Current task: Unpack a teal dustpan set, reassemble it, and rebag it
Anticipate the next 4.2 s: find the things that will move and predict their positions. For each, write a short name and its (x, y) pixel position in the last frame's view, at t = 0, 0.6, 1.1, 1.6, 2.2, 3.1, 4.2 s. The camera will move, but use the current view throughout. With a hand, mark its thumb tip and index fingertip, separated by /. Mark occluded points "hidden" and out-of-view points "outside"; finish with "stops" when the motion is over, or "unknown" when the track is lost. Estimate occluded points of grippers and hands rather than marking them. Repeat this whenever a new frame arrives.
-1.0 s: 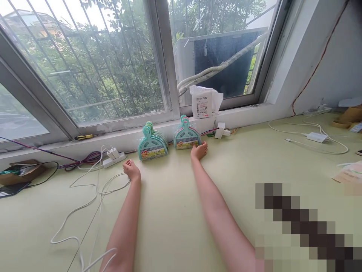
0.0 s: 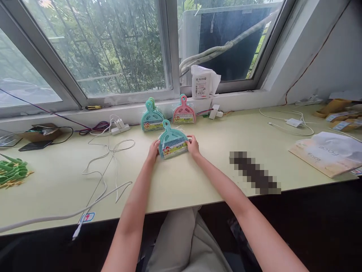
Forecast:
teal dustpan: (172, 140) (171, 143) (171, 140) (180, 141) (176, 145) (179, 145) (180, 142)
teal hand brush with blue bristles: (173, 141) (172, 144) (173, 141) (181, 141) (177, 145) (180, 145) (181, 143)
colorful paper label card: (175, 150) (176, 152) (178, 147) (186, 145) (182, 147) (186, 145) (187, 147)
clear plastic bag: (173, 143) (173, 146) (174, 143) (179, 142) (169, 144) (156, 150) (134, 150)
left hand: (161, 140)/(162, 140) (165, 143)/(165, 143) (164, 141)/(166, 141) (169, 142)/(174, 144) (156, 140)/(161, 141) (143, 142)/(143, 143) (170, 147)/(170, 142)
right hand: (187, 140)/(187, 137) (179, 152)/(175, 152) (182, 144)/(183, 148) (190, 143)/(194, 140) (186, 144)/(188, 139) (190, 143)/(190, 136) (191, 145)/(189, 141)

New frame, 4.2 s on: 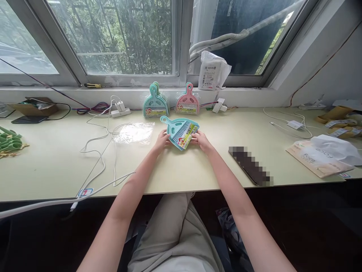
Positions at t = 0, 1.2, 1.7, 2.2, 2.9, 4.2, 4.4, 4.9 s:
teal dustpan: (181, 131) (184, 146) (184, 146) (178, 140) (171, 142) (180, 140) (184, 144) (191, 142)
teal hand brush with blue bristles: (182, 132) (183, 144) (183, 145) (191, 144) (202, 143) (203, 143) (202, 142) (192, 141)
colorful paper label card: (187, 136) (219, 128) stops
left hand: (170, 134)/(171, 130) (177, 137)/(180, 136) (177, 137)/(180, 136) (167, 134)/(170, 133) (156, 132)/(159, 130) (167, 139)/(170, 138) (175, 142)/(178, 142) (181, 146)/(186, 145)
right hand: (192, 135)/(190, 131) (186, 135)/(185, 135) (188, 135)/(187, 141) unknown

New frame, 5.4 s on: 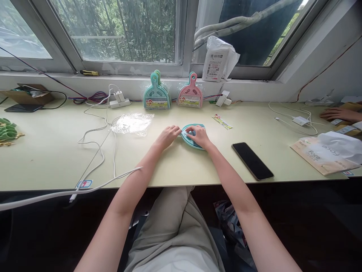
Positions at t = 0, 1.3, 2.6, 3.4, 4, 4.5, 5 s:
teal dustpan: (192, 136) (193, 137) (188, 128) (176, 125) (176, 127) (181, 131) (182, 130)
teal hand brush with blue bristles: (194, 136) (194, 137) (188, 131) (176, 127) (177, 128) (182, 133) (182, 131)
colorful paper label card: (222, 122) (222, 122) (222, 122) (206, 128) (210, 123) (185, 135) (183, 140)
left hand: (174, 134)/(180, 134) (175, 135)/(180, 135) (182, 132)/(182, 129) (168, 123)/(169, 125) (168, 124)/(168, 127) (175, 128)/(175, 131) (180, 134)/(178, 130)
right hand: (187, 134)/(185, 132) (188, 135)/(187, 133) (200, 122)/(199, 123) (214, 128)/(215, 128) (213, 119)/(214, 115) (188, 131)/(186, 126) (190, 133)/(185, 130)

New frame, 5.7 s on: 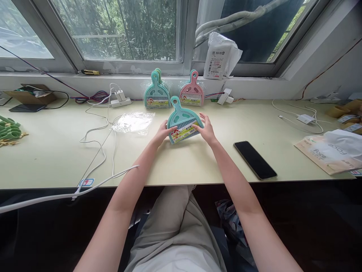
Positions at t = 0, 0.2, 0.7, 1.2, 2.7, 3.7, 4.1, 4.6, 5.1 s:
colorful paper label card: (184, 133) (185, 133) (185, 134) (185, 133) (186, 137) (187, 127) stops
left hand: (178, 127)/(175, 122) (178, 127)/(176, 123) (177, 130)/(176, 123) (177, 131)/(175, 124) (179, 135)/(179, 127) (177, 128)/(176, 121) stops
right hand: (193, 125)/(198, 114) (194, 128)/(197, 118) (194, 128)/(197, 120) (193, 129)/(197, 120) (194, 132)/(195, 122) (186, 127)/(186, 125) stops

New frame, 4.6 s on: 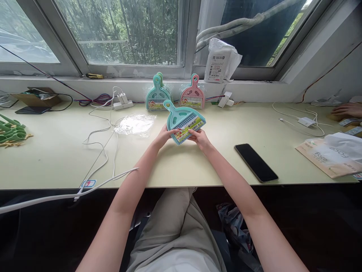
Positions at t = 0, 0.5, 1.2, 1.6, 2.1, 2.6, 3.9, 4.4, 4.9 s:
teal dustpan: (183, 121) (183, 121) (184, 122) (183, 123) (184, 124) (187, 125) (182, 130) (185, 121) (189, 117)
teal hand brush with blue bristles: (184, 122) (184, 122) (185, 123) (184, 124) (185, 124) (188, 126) (183, 130) (185, 121) (190, 118)
clear plastic bag: (135, 125) (135, 125) (135, 125) (135, 125) (131, 124) (160, 124) (173, 114) (170, 105) (179, 108)
left hand: (179, 130)/(178, 123) (179, 130)/(178, 123) (180, 131)/(179, 124) (180, 131)/(180, 123) (152, 125)/(147, 117) (154, 129)/(161, 128) (170, 127)/(171, 115) (159, 114)/(164, 113) (174, 120)/(178, 120)

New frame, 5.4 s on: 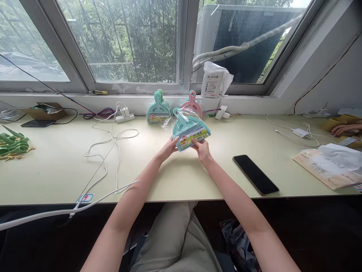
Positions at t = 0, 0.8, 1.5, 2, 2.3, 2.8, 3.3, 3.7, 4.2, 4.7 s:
teal dustpan: (189, 129) (190, 128) (169, 146) (165, 156) (166, 156) (187, 130) (188, 130) (187, 129) (190, 128) (187, 127)
teal hand brush with blue bristles: (189, 130) (190, 128) (171, 146) (167, 156) (168, 156) (188, 131) (188, 131) (188, 129) (191, 130) (187, 128)
colorful paper label card: (192, 138) (194, 137) (179, 151) (177, 163) (179, 163) (191, 138) (191, 139) (189, 140) (194, 141) (191, 138)
clear plastic bag: (183, 123) (189, 123) (170, 143) (165, 154) (168, 152) (189, 130) (189, 130) (188, 131) (192, 131) (188, 131)
right hand: (191, 138)/(193, 137) (191, 138)/(193, 136) (180, 151)/(177, 147) (178, 159)/(174, 155) (179, 159)/(175, 151) (191, 139)/(191, 137) (190, 139)/(191, 137) (194, 135)/(192, 136) (207, 132)/(197, 134) (196, 135)/(195, 135)

